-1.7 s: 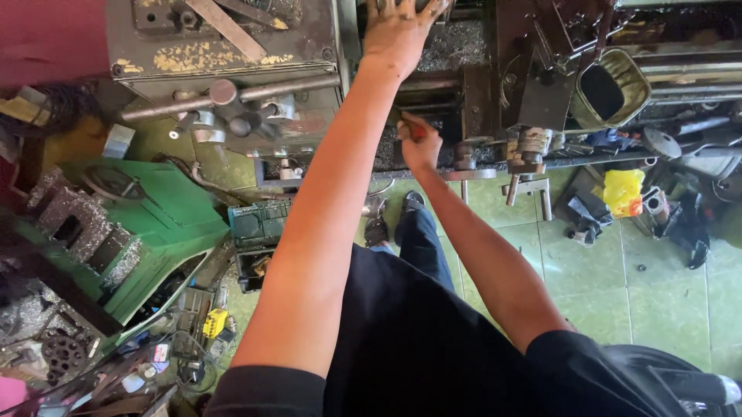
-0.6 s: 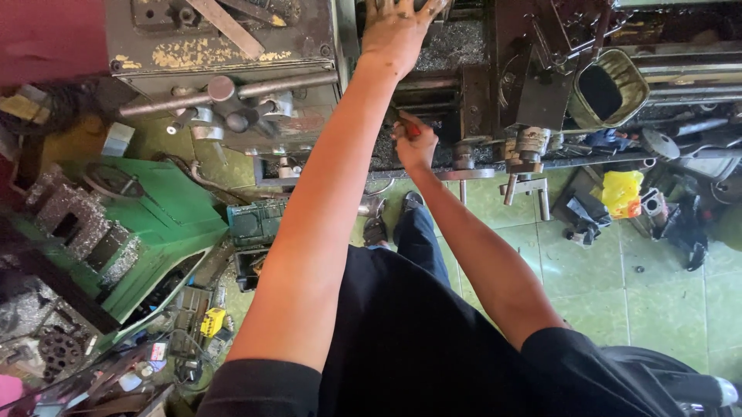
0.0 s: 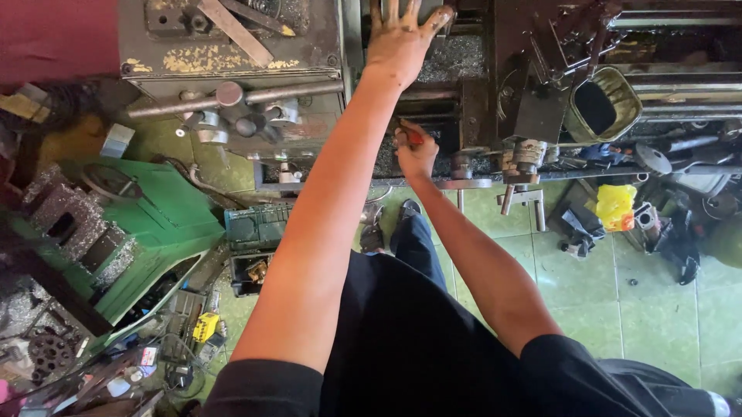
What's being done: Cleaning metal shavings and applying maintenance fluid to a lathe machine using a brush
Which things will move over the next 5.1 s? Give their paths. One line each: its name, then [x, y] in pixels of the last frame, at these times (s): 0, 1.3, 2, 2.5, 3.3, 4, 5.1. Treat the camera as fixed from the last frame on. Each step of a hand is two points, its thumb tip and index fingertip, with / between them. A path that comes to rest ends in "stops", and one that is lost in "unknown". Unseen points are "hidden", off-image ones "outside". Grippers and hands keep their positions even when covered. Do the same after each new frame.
left hand: [394, 38]/[446, 6] [392, 41]/[451, 10] [408, 35]/[449, 9] [382, 45]/[450, 9] [385, 45]/[449, 10] [408, 35]/[445, 8] [390, 43]/[448, 9]
right hand: [401, 132]/[402, 120] [398, 142]/[397, 128] [417, 135]/[417, 126] [405, 133]/[403, 124] [404, 128]/[405, 121] [396, 127]/[396, 118] [400, 126]/[402, 121]

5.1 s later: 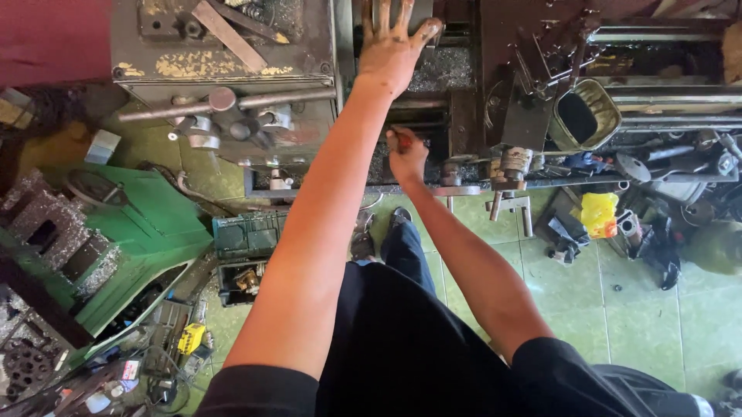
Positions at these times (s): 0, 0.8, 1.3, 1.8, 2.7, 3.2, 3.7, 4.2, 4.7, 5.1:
red-handled paintbrush: [401, 138] [421, 130] [410, 129] [412, 131] [424, 139] [425, 140] [427, 139] [432, 142] stops
left hand: [381, 51]/[438, 20] [381, 48]/[442, 18] [379, 51]/[441, 16] [385, 52]/[440, 16] [432, 33]/outside [371, 51]/[442, 17] [375, 46]/[447, 16] [373, 48]/[449, 13] [405, 36]/outside [388, 44]/[448, 7]
right hand: [391, 133]/[394, 128] [417, 124]/[414, 117] [403, 128]/[402, 119] [404, 130]/[403, 123] [419, 138]/[420, 126] [418, 137]/[419, 125] [422, 135]/[426, 128] [430, 144]/[433, 126] [431, 147]/[437, 130] [432, 142]/[439, 127]

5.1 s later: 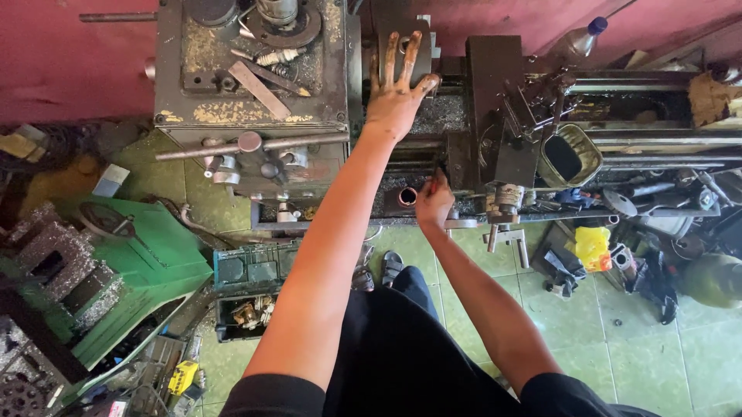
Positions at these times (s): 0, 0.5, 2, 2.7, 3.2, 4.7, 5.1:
red-handled paintbrush: [436, 180] [431, 181] [415, 174] [408, 177] [425, 178] [432, 179] [438, 177]
right hand: [431, 179]/[438, 166] [428, 182]/[431, 167] [408, 167]/[408, 168] [396, 168]/[399, 168] [421, 172]/[422, 166] [428, 176]/[436, 167] [433, 168]/[440, 159]

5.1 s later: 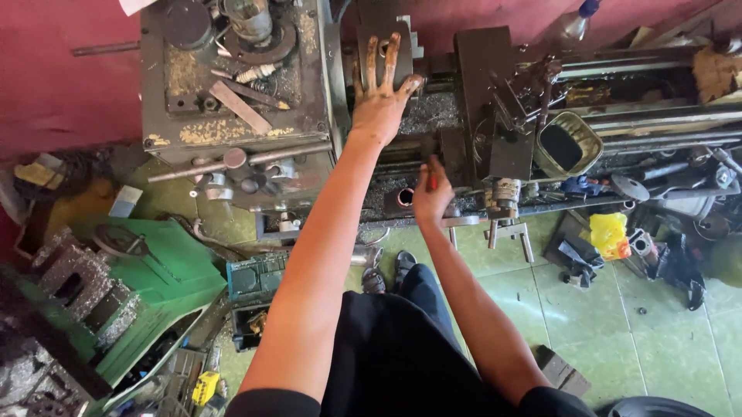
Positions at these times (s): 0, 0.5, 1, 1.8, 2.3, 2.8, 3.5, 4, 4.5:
red-handled paintbrush: [432, 174] [429, 171] [413, 175] [412, 172] [403, 172] [395, 169] [397, 171] [396, 168] [420, 160]
left hand: [381, 97]/[427, 65] [373, 101]/[427, 70] [379, 100]/[428, 66] [378, 99]/[430, 70] [379, 97]/[429, 65] [369, 99]/[430, 69] [376, 95]/[431, 68] [417, 85]/[424, 50] [409, 88]/[423, 52]
right hand: [426, 165]/[433, 156] [427, 171]/[428, 164] [404, 174]/[402, 168] [407, 177]/[401, 175] [401, 175]/[403, 180] [392, 176]/[396, 177] [398, 178]/[402, 180] [393, 179]/[398, 175] [410, 181]/[419, 166]

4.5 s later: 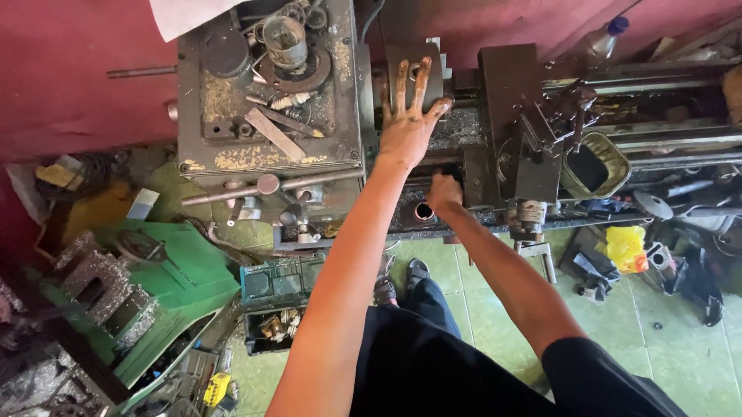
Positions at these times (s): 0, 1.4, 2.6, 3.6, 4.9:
red-handled paintbrush: [438, 176] [464, 168] [566, 172] [597, 183] [675, 96]
left hand: [436, 113]/[452, 78] [428, 130]/[450, 103] [440, 125]/[456, 95] [533, 144]/[520, 137] [592, 110]/[563, 132]
right hand: [428, 197]/[438, 182] [456, 168]/[458, 161] [555, 170]/[554, 169] [582, 180]/[584, 169] [667, 100]/[660, 90]

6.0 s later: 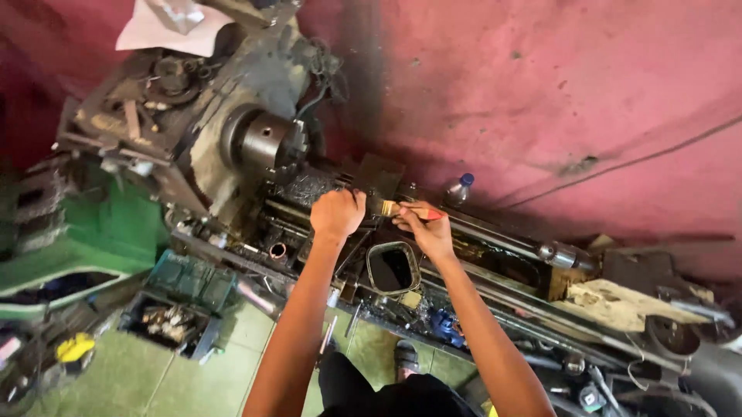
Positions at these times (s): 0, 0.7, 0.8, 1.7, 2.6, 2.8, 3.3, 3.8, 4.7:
red-handled paintbrush: [407, 211] [408, 218] [410, 216] [409, 211] [417, 213] [408, 226] [411, 224] [409, 231] [406, 233]
right hand: [397, 209]/[399, 204] [397, 217]/[400, 213] [400, 216]/[403, 211] [403, 212]/[404, 204] [415, 213]/[414, 206] [404, 225]/[400, 219] [409, 224]/[404, 215] [408, 231]/[403, 224] [403, 235]/[402, 226]

